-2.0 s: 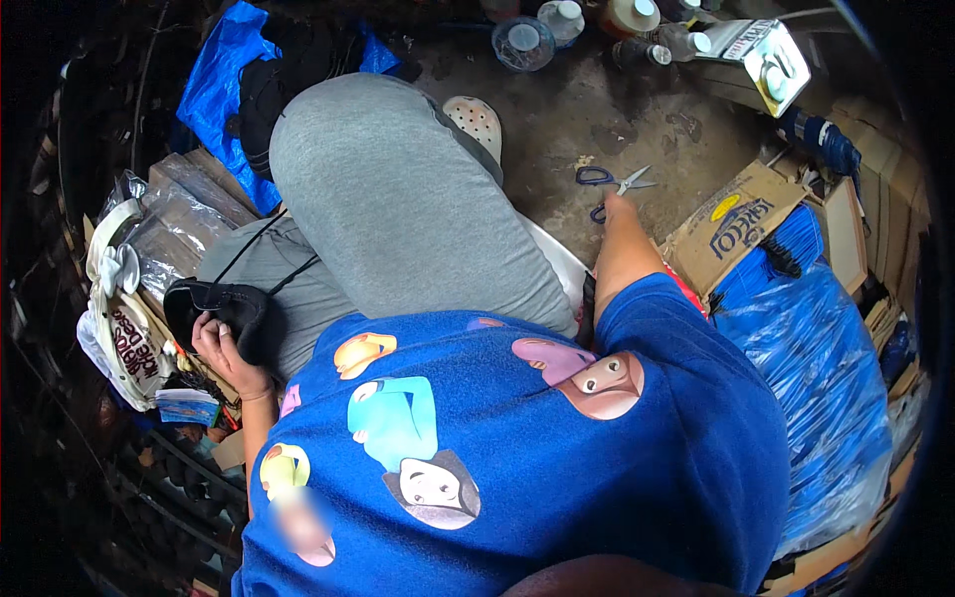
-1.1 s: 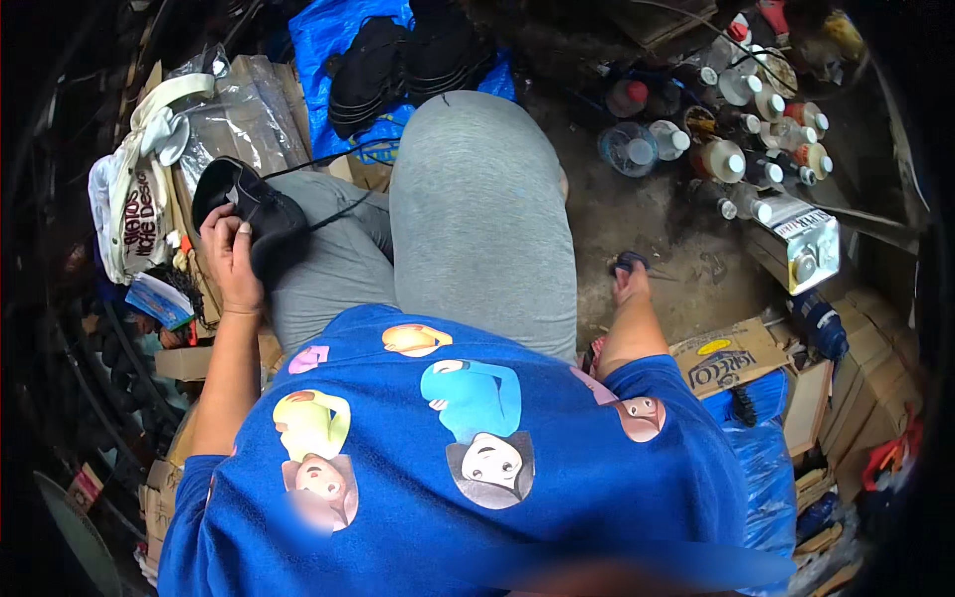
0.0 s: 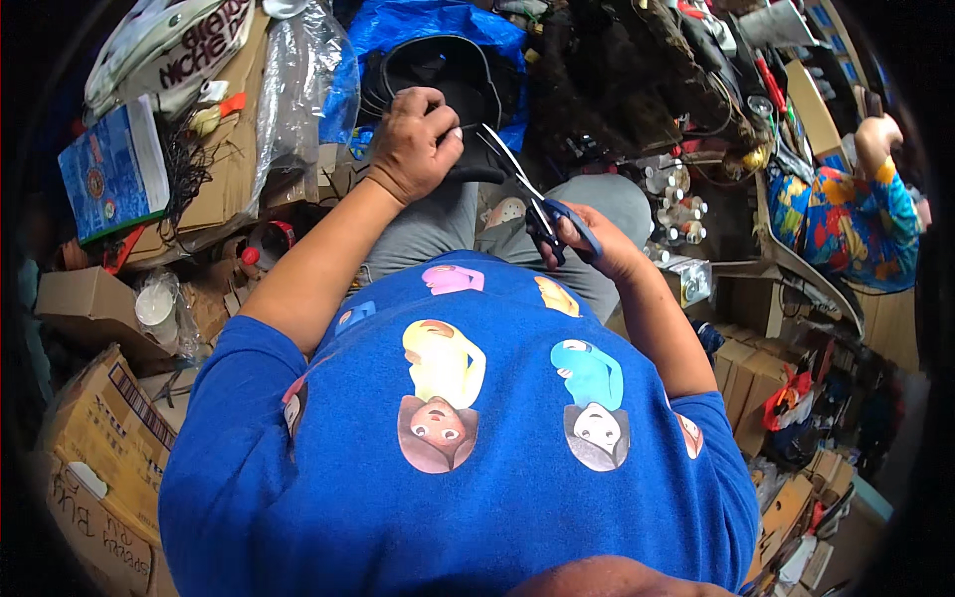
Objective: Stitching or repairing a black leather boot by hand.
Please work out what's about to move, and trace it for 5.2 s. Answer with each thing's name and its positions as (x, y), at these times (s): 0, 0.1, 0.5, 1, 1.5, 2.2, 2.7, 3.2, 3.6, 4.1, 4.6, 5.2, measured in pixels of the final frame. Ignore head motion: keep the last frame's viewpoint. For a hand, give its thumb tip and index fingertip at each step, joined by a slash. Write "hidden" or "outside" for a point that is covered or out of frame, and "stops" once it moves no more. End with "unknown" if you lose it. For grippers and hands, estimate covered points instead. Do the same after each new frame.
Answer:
black leather boot: (443, 107) (445, 107) (440, 99) (427, 96) (431, 103) (388, 112) (372, 110) (416, 99) (525, 106) (376, 184) (332, 240) (326, 246)
blue-handled scissors: (534, 201) (530, 193) (514, 170) (506, 165) (507, 158) (464, 167) (463, 177) (493, 187) stops
left hand: (456, 136)/(450, 128) (455, 135)/(449, 127) (450, 129)/(447, 120) (445, 129)/(441, 121) (450, 148)/(444, 138) (399, 144)/(393, 136) (393, 138)/(388, 130) (442, 132)/(438, 125) (412, 217)/(422, 197) (335, 282)/(332, 277) (357, 303)/(359, 299) (353, 306)/(355, 300)
right hand: (553, 222)/(534, 233) (548, 208)/(530, 224) (525, 181)/(517, 196) (511, 183)/(515, 193) (508, 176)/(509, 179) (468, 182)/(479, 181) (459, 197)/(471, 191) (447, 88)/(439, 76) (514, 69)/(489, 49) (422, 111)/(405, 93) (542, 146)/(534, 137) (493, 173)/(490, 161)

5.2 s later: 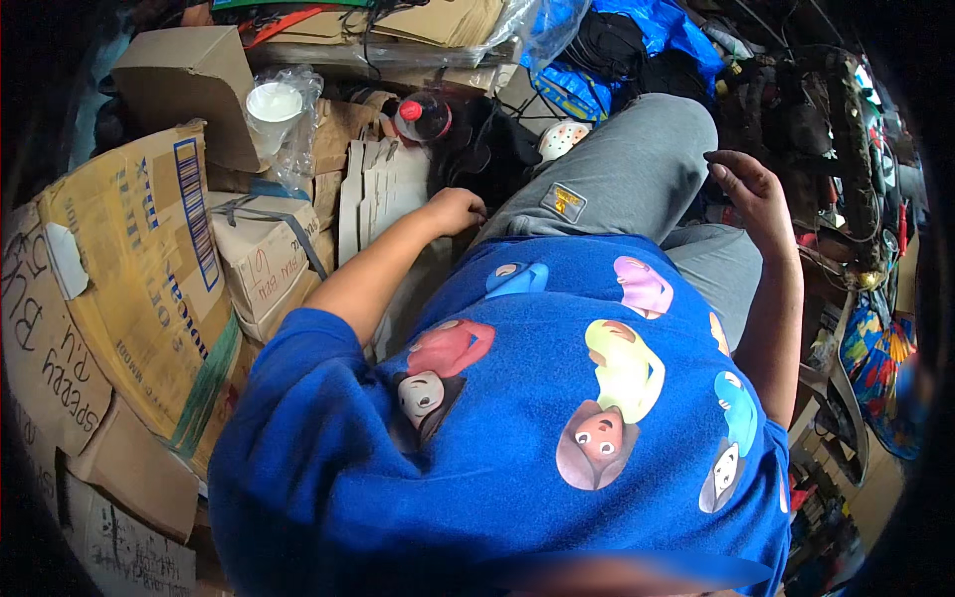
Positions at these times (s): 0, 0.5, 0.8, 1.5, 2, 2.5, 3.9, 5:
left hand: (477, 220)/(480, 216) (695, 108)/(703, 116) (816, 156)/(810, 162) (863, 204)/(867, 193) (842, 140)/(838, 131) (818, 139)/(813, 132) (757, 174)/(755, 172) unknown
right hand: (714, 169)/(709, 157) (723, 154)/(702, 111) (827, 155)/(812, 135) (872, 209)/(865, 182) (833, 175)/(822, 155) (817, 156)/(824, 139) (765, 189)/(752, 180) (726, 198)/(718, 178)

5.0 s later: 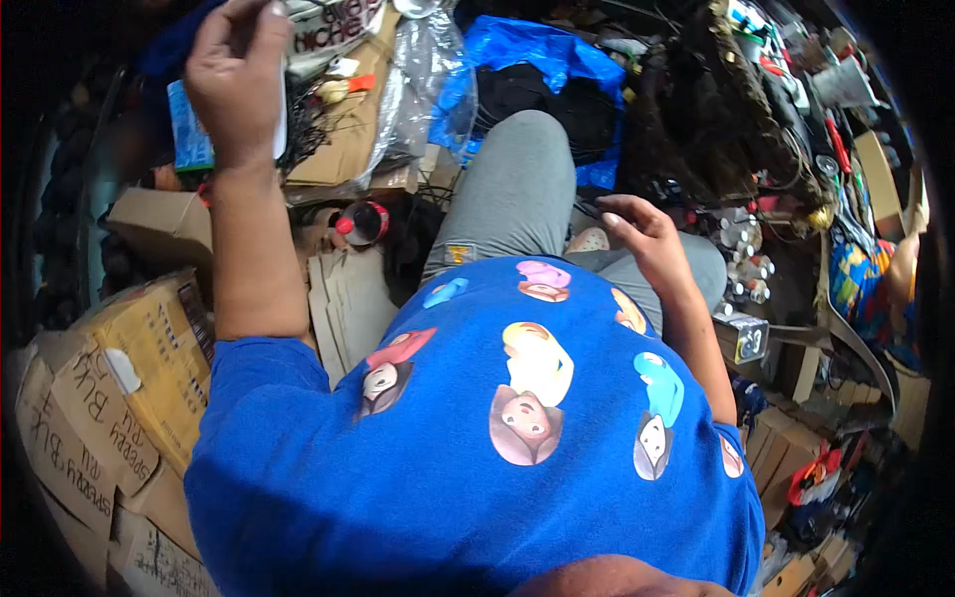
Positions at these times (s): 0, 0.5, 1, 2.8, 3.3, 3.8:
left hand: (269, 15)/(267, 3) (281, 105)/(276, 101) (294, 112)/(285, 103) unknown
right hand: (605, 218)/(598, 201) (603, 226)/(597, 216) (654, 227)/(653, 215) (705, 244)/(708, 233) (699, 234)/(701, 223) (693, 158)/(685, 152)

